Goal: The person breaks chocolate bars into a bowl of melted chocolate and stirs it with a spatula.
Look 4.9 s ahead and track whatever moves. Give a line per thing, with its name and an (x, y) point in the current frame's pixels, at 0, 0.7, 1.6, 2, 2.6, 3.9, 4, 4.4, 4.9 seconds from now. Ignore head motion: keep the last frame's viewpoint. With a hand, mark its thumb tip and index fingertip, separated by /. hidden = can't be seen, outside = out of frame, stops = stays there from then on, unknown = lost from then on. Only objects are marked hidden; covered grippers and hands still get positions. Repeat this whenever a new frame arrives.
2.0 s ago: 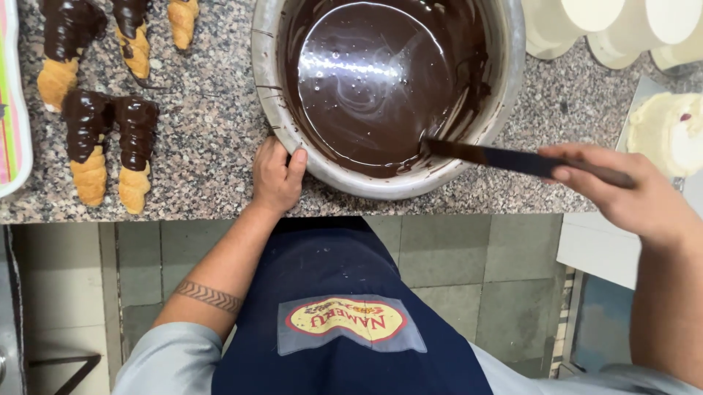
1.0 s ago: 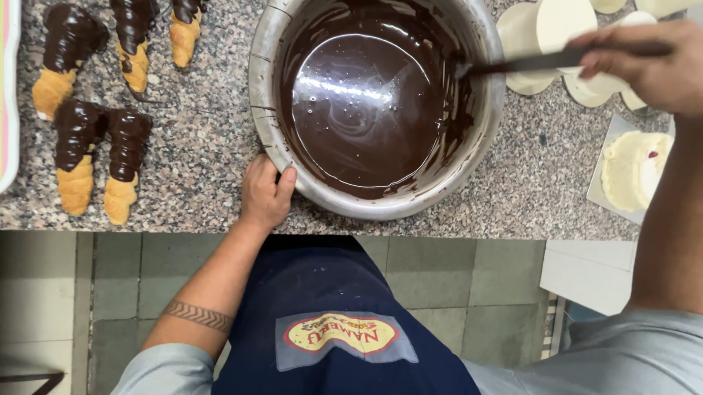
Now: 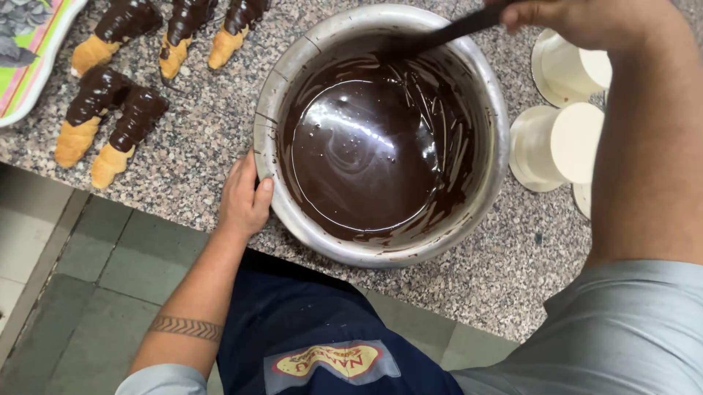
long metal spatula with dark handle: (470, 24) (397, 188) (338, 201) (333, 211) (283, 196) (323, 155) (345, 190) (351, 211) (315, 219)
left hand: (269, 178)/(258, 142) (255, 178)/(241, 149) (246, 169)/(247, 130) (244, 169)/(246, 142) (227, 166)/(227, 141) (224, 167)/(227, 143) (225, 165)/(226, 142) (226, 162)/(230, 140) (231, 159)/(232, 137)
right hand: (500, 25)/(490, 18) (422, 202)/(406, 186) (340, 229)/(335, 209) (331, 232)/(327, 216) (297, 230)/(282, 207) (325, 189)/(320, 168) (351, 222)/(349, 199) (353, 229)/(351, 208) (320, 243)/(310, 222)

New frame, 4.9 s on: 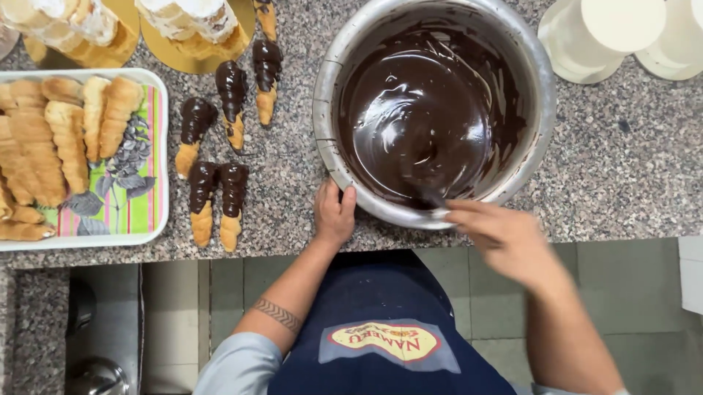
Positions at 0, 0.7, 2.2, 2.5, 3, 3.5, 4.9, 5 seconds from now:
long metal spatula with dark handle: (445, 206) (469, 202) (471, 179) (443, 145) (480, 156) (517, 140) (433, 101) (477, 90)
left hand: (351, 189)/(343, 173) (351, 187)/(343, 170) (352, 178)/(344, 157) (354, 177)/(346, 160) (353, 174)/(343, 155) (356, 180)/(346, 158) (356, 183)/(350, 167) (356, 183)/(349, 165)
right hand: (458, 226)/(443, 210) (472, 214)/(461, 196) (486, 199)/(473, 179) (456, 164)/(442, 151) (497, 151)/(491, 141) (542, 129)/(535, 122) (448, 126)/(445, 107) (483, 106)/(484, 87)

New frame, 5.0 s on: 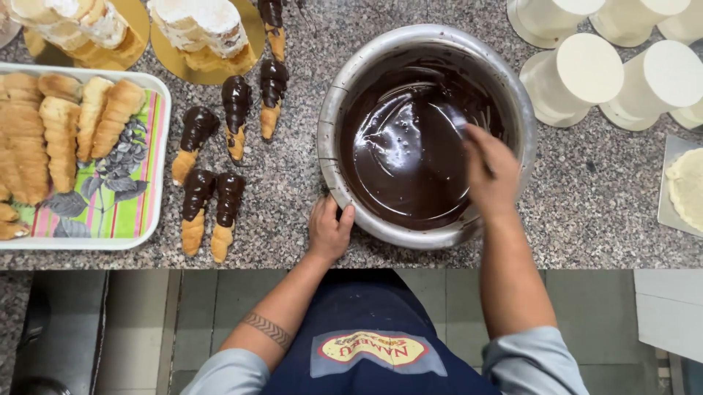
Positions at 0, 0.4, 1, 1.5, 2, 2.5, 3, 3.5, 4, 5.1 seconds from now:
long metal spatula with dark handle: (464, 132) (412, 155) (472, 128) (484, 197) (418, 208) (441, 219) (447, 210) (431, 205) (418, 182) (473, 189)
right hand: (468, 145)/(469, 129) (425, 177)/(419, 156) (479, 144)/(482, 127) (510, 210)/(499, 192) (431, 224)/(414, 203) (452, 235)/(436, 213) (460, 222)/(450, 201) (448, 223)/(440, 201) (419, 193)/(415, 173) (479, 208)/(470, 187)

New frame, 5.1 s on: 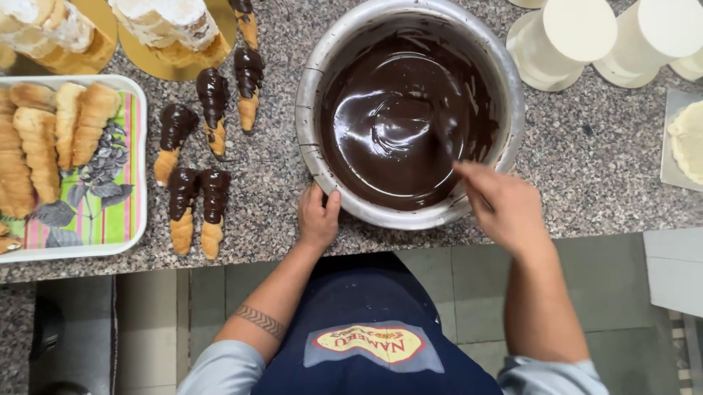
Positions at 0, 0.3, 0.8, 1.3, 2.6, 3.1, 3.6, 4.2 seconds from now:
long metal spatula with dark handle: (458, 167) (410, 146) (438, 140) (456, 158) (422, 158) (406, 114) (458, 180) (420, 72)
right hand: (466, 186)/(455, 165) (427, 174)/(412, 154) (444, 175)/(433, 153) (468, 184)/(457, 167) (436, 176)/(426, 158) (419, 131)/(419, 111) (480, 184)/(462, 172) (445, 77)/(428, 66)

